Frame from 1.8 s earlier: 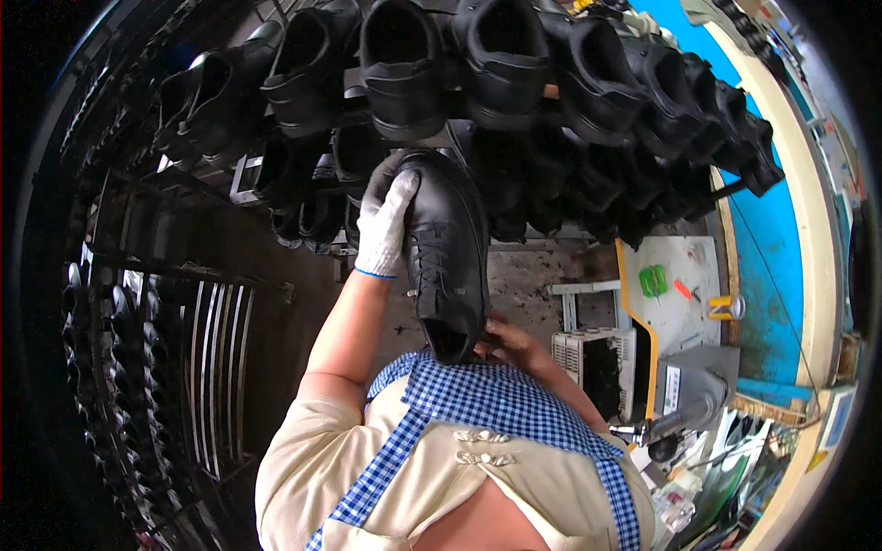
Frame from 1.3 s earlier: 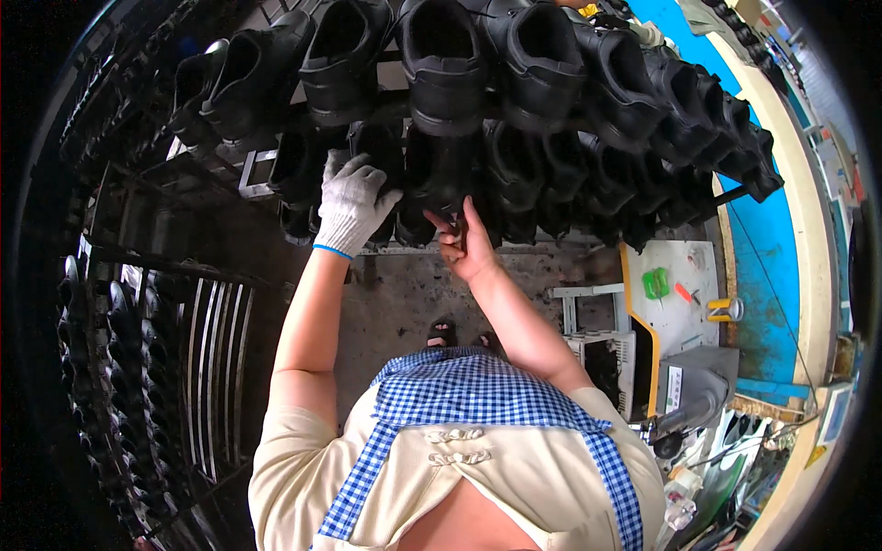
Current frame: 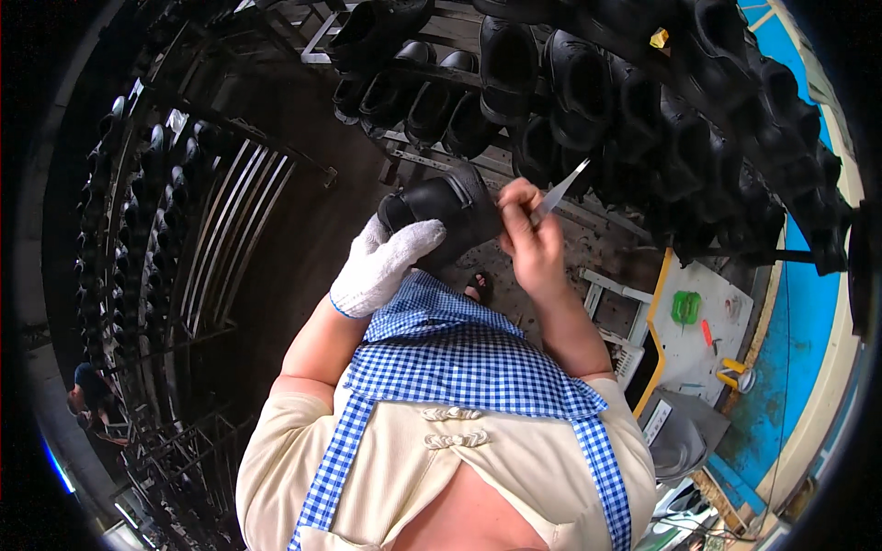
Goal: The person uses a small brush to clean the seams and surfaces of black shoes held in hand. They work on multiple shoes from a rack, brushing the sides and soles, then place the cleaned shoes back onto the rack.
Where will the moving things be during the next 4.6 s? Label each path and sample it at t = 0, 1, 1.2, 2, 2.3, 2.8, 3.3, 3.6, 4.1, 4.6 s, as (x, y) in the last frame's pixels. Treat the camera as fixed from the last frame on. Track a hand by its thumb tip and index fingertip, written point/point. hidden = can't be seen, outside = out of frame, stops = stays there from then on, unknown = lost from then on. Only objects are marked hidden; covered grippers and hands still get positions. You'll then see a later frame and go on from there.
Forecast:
black leather shoe: (441, 215) (368, 156) (355, 163) (329, 195) (334, 191) (351, 186) (335, 192) (346, 196) (381, 192) (376, 197)
small thin metal brush tool: (554, 197) (428, 145) (420, 151) (396, 168) (399, 160) (413, 167) (405, 167) (406, 132) (430, 183) (426, 176)
left hand: (431, 225)/(438, 200) (395, 163)/(385, 142) (394, 167)/(382, 145) (382, 185)/(376, 170) (395, 182)/(382, 162) (389, 186)/(376, 169) (389, 185)/(380, 170) (412, 188)/(401, 164) (404, 204)/(398, 182) (434, 234)/(433, 213)
right hand: (503, 204)/(498, 206) (457, 194)/(438, 159) (449, 198)/(430, 164) (428, 209)/(405, 176) (426, 199)/(405, 165) (445, 206)/(424, 178) (433, 207)/(412, 174) (429, 169)/(413, 137) (435, 181)/(425, 161) (458, 192)/(442, 180)

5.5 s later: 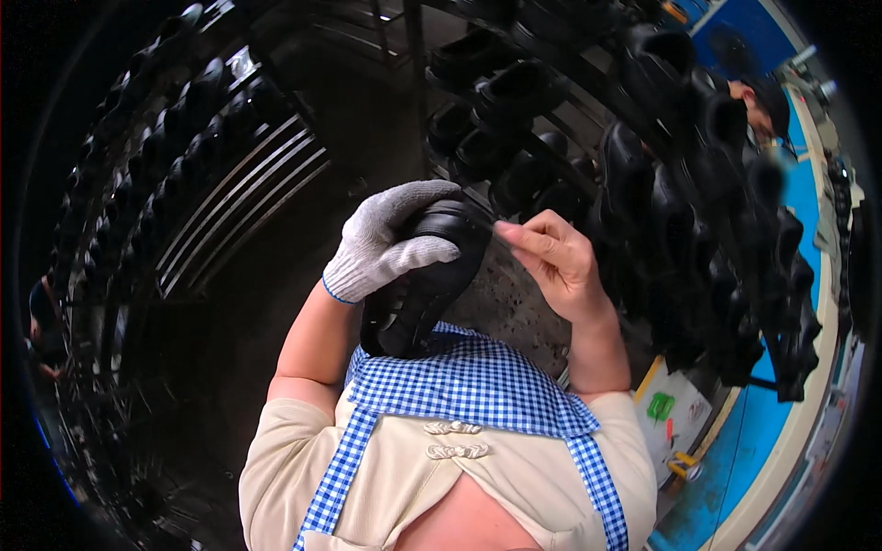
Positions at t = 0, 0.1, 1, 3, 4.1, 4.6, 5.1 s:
black leather shoe: (430, 273) (446, 276) (475, 260) (525, 207) (580, 141) stops
black leather shoe: (521, 94) (521, 94) (521, 94) (521, 94) (463, 203) (459, 209) (468, 212)
small thin metal brush tool: (488, 220) (479, 238) (514, 228) hidden hidden (494, 229) (519, 218)
left hand: (462, 260)/(449, 191) (467, 268)/(453, 198) (475, 255)/(464, 199) (521, 143)/(522, 129) (421, 188)/(446, 185) (454, 223)/(456, 211) (446, 213)/(459, 198)
right hand: (512, 249)/(500, 224) (511, 257)/(494, 236) (536, 259)/(528, 238) (506, 297)/(500, 278) (470, 234)/(491, 193) (500, 227)/(498, 208) (521, 220)/(518, 218)

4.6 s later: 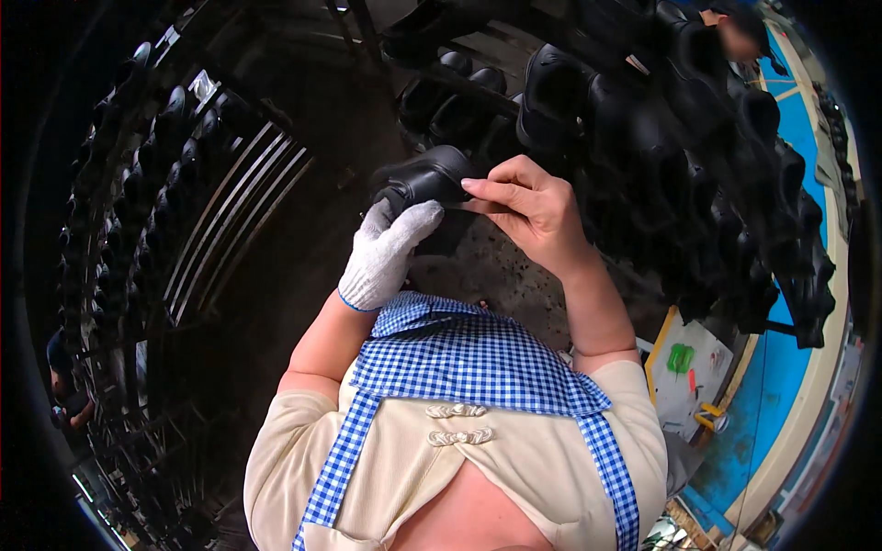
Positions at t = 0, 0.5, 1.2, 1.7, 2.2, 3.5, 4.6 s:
black leather shoe: (427, 193) (436, 195) (384, 173) (372, 177) (418, 192) (401, 245) (416, 257)
small thin metal brush tool: (471, 207) (498, 190) (448, 177) (436, 170) (505, 193) (456, 183) (460, 194)
left hand: (429, 207)/(431, 193) (417, 199)/(431, 180) (421, 188)/(413, 176) (419, 192)/(413, 182) (429, 207)/(430, 189) (421, 209)/(397, 153) (439, 229)/(419, 168)
right hand: (478, 203)/(471, 184) (500, 192)/(497, 190) (476, 223)/(458, 187) (457, 216)/(443, 175) (473, 188)/(470, 163) (486, 204)/(466, 181) (514, 213)/(487, 193)

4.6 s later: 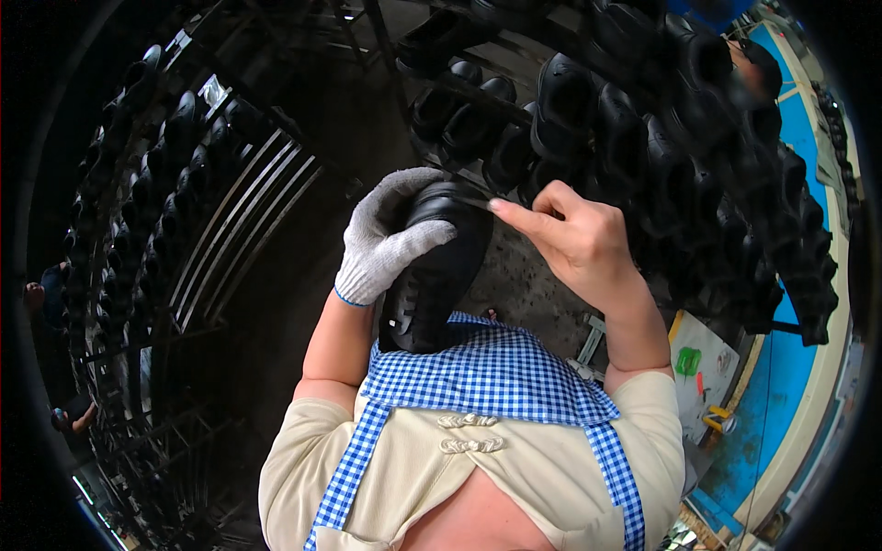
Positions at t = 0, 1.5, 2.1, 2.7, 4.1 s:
black leather shoe: (436, 264) hidden (541, 75) stops
black leather shoe: (438, 41) (414, 158) (419, 219) (462, 225) (472, 70)
small thin metal brush tool: (477, 202) hidden hidden hidden (500, 240)
left hand: (457, 237)/(435, 177) (377, 163)/(387, 159) (464, 256)/(456, 236) (425, 202)/(375, 154) (454, 88)/(429, 75)
right hand: (529, 221)/(503, 202) (440, 209)/(459, 161) (483, 219)/(472, 192) (521, 250)/(472, 238) (493, 261)/(484, 264)

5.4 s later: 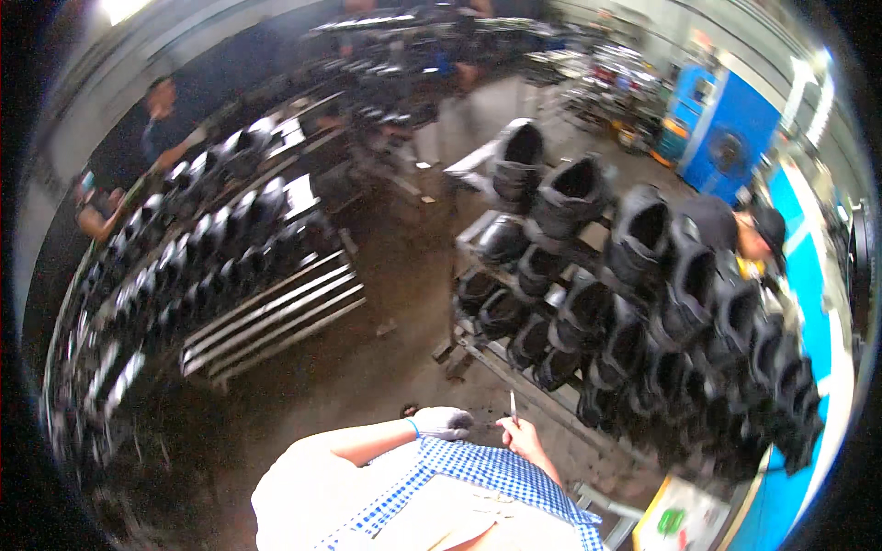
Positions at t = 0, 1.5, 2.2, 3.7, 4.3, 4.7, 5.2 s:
small thin metal brush tool: (513, 409) (576, 509) hidden hidden hidden hidden (549, 482)
left hand: (468, 434)/(471, 425) (530, 451)/(539, 443) (565, 472)/(576, 451) (428, 429)/(424, 433) (443, 426)/(439, 424) (448, 431)/(445, 426) (448, 372)/(445, 364)
right hand: (504, 420)/(498, 425) (566, 507)/(557, 503) (665, 452)/(672, 450) (547, 463)/(553, 461) (541, 462)/(546, 461) (541, 469)/(544, 466) (542, 490)/(542, 494)

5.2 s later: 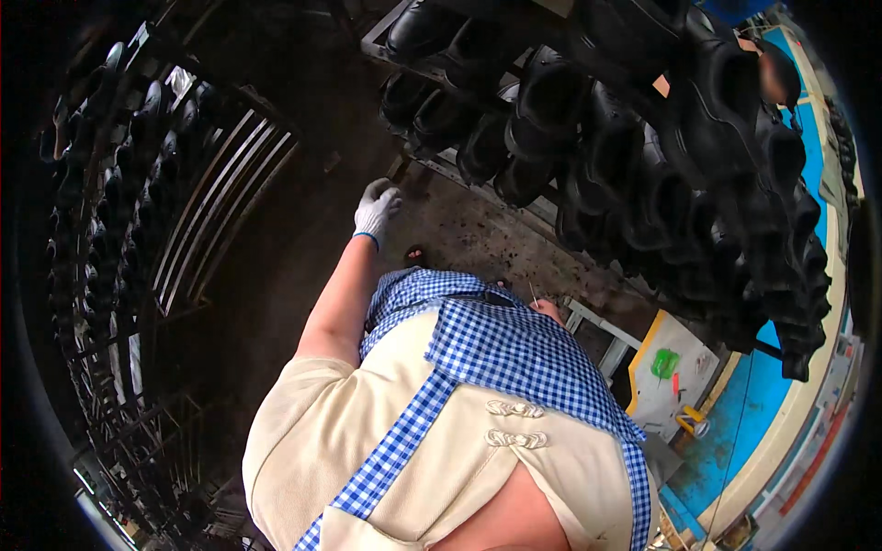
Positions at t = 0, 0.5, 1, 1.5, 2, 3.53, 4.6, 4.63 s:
small thin metal brush tool: (533, 293) (527, 314) hidden hidden hidden hidden hidden hidden
left hand: (394, 190)/(389, 181) (419, 136)/(414, 107) (430, 140)/(427, 114) (423, 172)/(421, 141) (386, 247)/(382, 253) (604, 342)/(605, 333) (420, 255)/(424, 244) (400, 256)/(401, 251)
right hand: (528, 303)/(529, 308) (518, 315)/(521, 322) (516, 305)/(512, 312) (522, 290)/(521, 297) (519, 306)/(519, 308) (559, 329)/(560, 328) (511, 301)/(514, 301) (508, 302)/(511, 302)

